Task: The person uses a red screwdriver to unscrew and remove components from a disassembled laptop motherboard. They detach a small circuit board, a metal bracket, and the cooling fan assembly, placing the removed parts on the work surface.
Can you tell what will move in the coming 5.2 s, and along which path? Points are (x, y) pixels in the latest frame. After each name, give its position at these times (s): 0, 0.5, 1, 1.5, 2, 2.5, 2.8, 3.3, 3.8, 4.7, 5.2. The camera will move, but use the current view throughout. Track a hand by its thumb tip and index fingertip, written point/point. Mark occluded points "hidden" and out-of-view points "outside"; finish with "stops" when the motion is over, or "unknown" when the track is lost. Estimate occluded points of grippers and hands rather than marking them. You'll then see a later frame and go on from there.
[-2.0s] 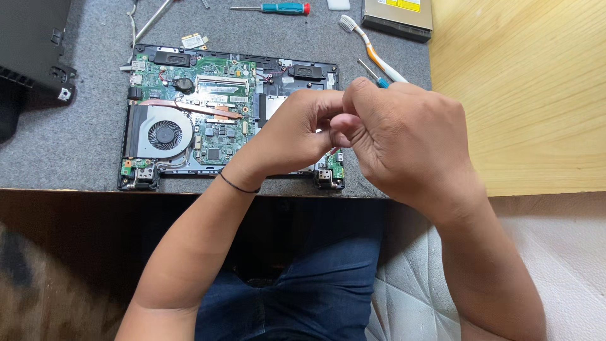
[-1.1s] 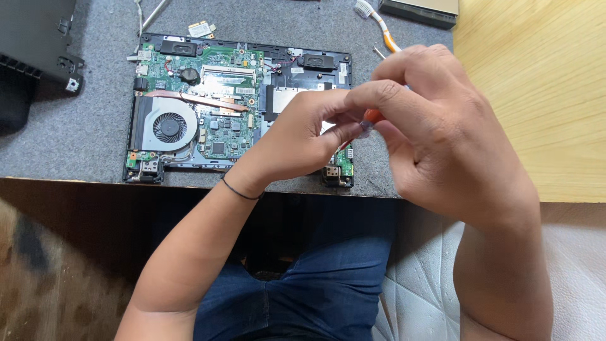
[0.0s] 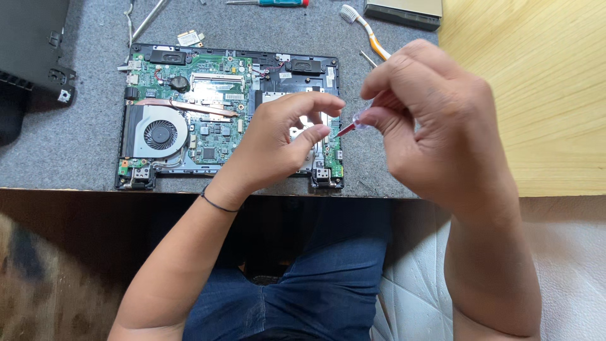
red screwdriver with clear collar: (361, 120) (405, 93) (441, 58) (410, 48) (373, 64) (377, 63) (375, 64) (376, 64) (376, 64) (426, 41) (418, 45)
small L-shaped green circuit board: (336, 170) (336, 170) (336, 170) (336, 170) (336, 170) (336, 170) (336, 170) (336, 170) (336, 169) (359, 104) (359, 102)
left hand: (327, 131)/(342, 108) (327, 151)/(321, 154) (354, 147)/(348, 143) (316, 147)/(326, 128) (330, 147)/(336, 131) (327, 146)/(331, 136) (329, 145)/(334, 137) (329, 167)/(332, 158) (328, 164)/(327, 158) (349, 101)/(366, 88) (327, 148)/(337, 129)
right hand: (368, 105)/(371, 101) (415, 79)/(418, 67) (463, 31)/(473, 27) (434, 27)/(439, 36) (397, 47)/(398, 52) (402, 45)/(404, 50) (401, 46)/(402, 51) (402, 46)/(402, 52) (399, 49)/(404, 55) (452, 43)/(455, 49) (443, 45)/(447, 50)

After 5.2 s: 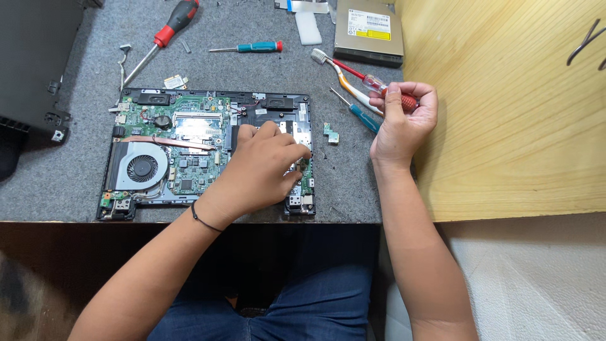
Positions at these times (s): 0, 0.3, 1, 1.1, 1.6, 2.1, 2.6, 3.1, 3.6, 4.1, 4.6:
red screwdriver with clear collar: (375, 83) (374, 82) (385, 81) (384, 80) (372, 83) (377, 82) (383, 79) (363, 98) (363, 99) (357, 111) (325, 138)
long narrow green circuit board: (307, 172) (306, 167) (315, 82) (314, 77) (309, 73) (305, 69) (301, 65) stops
left hand: (296, 177)/(305, 159) (299, 176)/(308, 158) (309, 79)/(313, 65) (309, 73)/(312, 60) (331, 91)/(332, 89) (321, 83)/(321, 85) (321, 110)/(326, 112) (251, 167)/(256, 156) (235, 166)/(236, 164) (276, 209)/(281, 200) (288, 217)/(279, 201)
right hand: (396, 83)/(401, 87) (396, 82)/(402, 86) (416, 82)/(418, 85) (414, 82)/(417, 85) (386, 87)/(391, 83) (391, 89)/(396, 85) (387, 87)/(400, 81) (394, 78)/(406, 67) (394, 77)/(405, 67) (381, 81)/(386, 66) (326, 125)/(353, 72)

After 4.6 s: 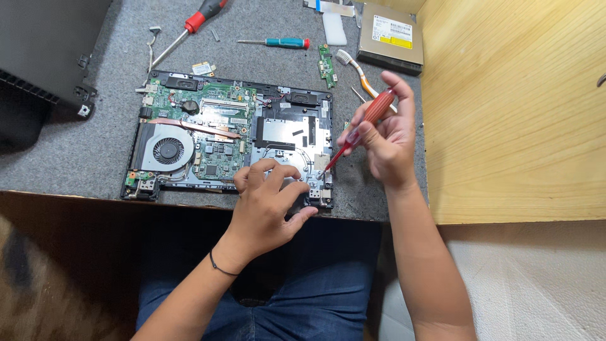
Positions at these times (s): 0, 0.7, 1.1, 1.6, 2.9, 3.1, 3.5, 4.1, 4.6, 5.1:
red screwdriver with clear collar: (356, 134) (337, 154) (346, 148) (362, 131) (368, 126) (275, 142) (107, 163) (84, 178) (110, 171) (108, 181)
left hand: (311, 208)/(305, 192) (305, 209)/(302, 193) (303, 210)/(303, 194) (157, 203)/(155, 203) (119, 209)/(118, 187) (136, 212)/(120, 194) (132, 218)/(115, 195) (117, 220)/(99, 188) outside (113, 186)/(131, 164)
right hand: (360, 122)/(389, 74) (344, 148)/(370, 98) (352, 140)/(386, 91) (371, 109)/(392, 82) (376, 103)/(401, 86) (278, 125)/(317, 75) (112, 156)/(113, 94) (66, 175)/(76, 152) (94, 145)/(130, 136) (112, 173)/(91, 176)

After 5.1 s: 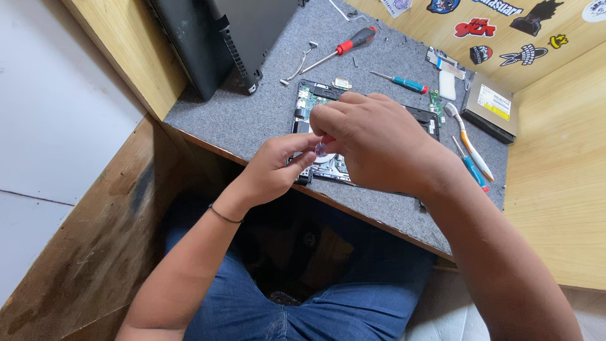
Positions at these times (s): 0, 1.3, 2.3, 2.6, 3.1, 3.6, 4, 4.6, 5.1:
red screwdriver with clear collar: (321, 149) (314, 140) (321, 140) (320, 142) (325, 142) (341, 138) (341, 139) (344, 137) (350, 131)
left hand: (316, 154)/(331, 141) (324, 144)/(327, 145) (327, 153)/(325, 140) (328, 151)/(328, 151) (329, 152)/(328, 149) (299, 147)/(308, 136) (297, 170)/(301, 153) (301, 166)/(305, 155) (307, 163)/(308, 154)
right hand: (335, 145)/(326, 142) (321, 134)/(320, 131) (339, 143)/(314, 128) (323, 137)/(336, 137) (345, 149)/(327, 137) (350, 136)/(355, 120) (352, 137)/(359, 121) (355, 136)/(361, 120) (365, 131)/(371, 115)

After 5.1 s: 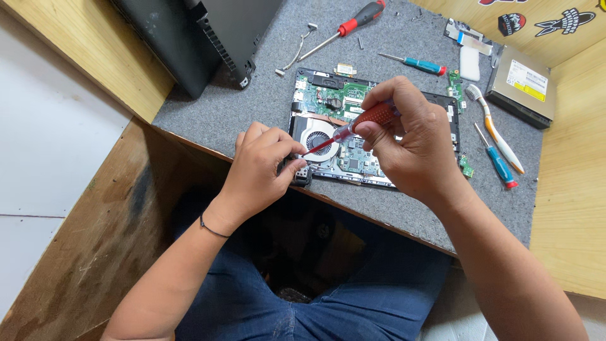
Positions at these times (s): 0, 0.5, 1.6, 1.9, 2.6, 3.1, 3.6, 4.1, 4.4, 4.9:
red screwdriver with clear collar: (344, 132) (444, 109) (530, 124) (531, 126) (508, 130) (517, 134) (513, 139) (385, 107) (374, 103) (343, 97)
small green board with copper ring: (291, 166) (291, 166) (291, 166) (292, 165) hidden hidden hidden (275, 88) stops
left hand: (302, 164)/(303, 154) (247, 119)/(250, 120) (288, 175)/(284, 165) (288, 174)/(286, 169) (295, 160)/(287, 163) (279, 95)/(270, 102) (293, 101)/(293, 106) (306, 155)/(318, 130) (294, 136)/(306, 126) (293, 134)/(306, 123)
right hand: (362, 130)/(367, 112) (469, 100)/(486, 97) (554, 129)/(559, 134) (559, 126)/(562, 134) (539, 126)/(540, 132) (555, 131)/(548, 135) (536, 121)/(568, 110) (387, 92)/(423, 55) (368, 91)/(398, 56) (342, 65)/(364, 72)

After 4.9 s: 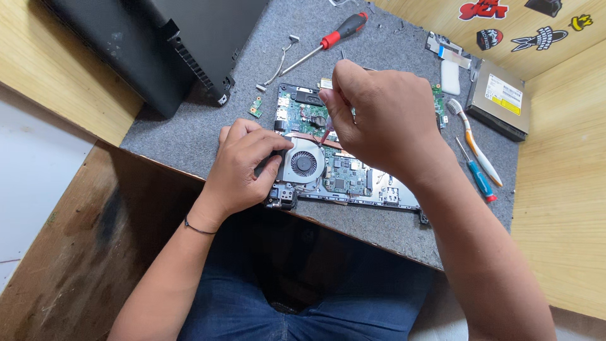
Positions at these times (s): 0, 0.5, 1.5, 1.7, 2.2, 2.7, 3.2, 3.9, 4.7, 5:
red screwdriver with clear collar: (330, 125) (337, 122) (342, 94) (332, 115) (346, 96) (369, 97) (357, 115) (374, 116) (362, 120) (381, 113)
left hand: (278, 160)/(291, 148) (344, 112)/(339, 125) (347, 137)/(331, 118) (333, 111)/(340, 115) (344, 128)/(336, 109) (322, 90)/(332, 91) (323, 111)/(329, 114) (322, 108)/(331, 112) (322, 109)/(330, 113) (323, 115)/(335, 118)
right hand: (329, 92)/(352, 100) (340, 98)/(366, 103) (324, 106)/(354, 97) (363, 105)/(336, 103) (325, 104)/(347, 96) (402, 80)/(385, 77) (380, 103)/(372, 104) (396, 101)/(391, 106) (381, 106)/(375, 115) (409, 96)/(403, 100)

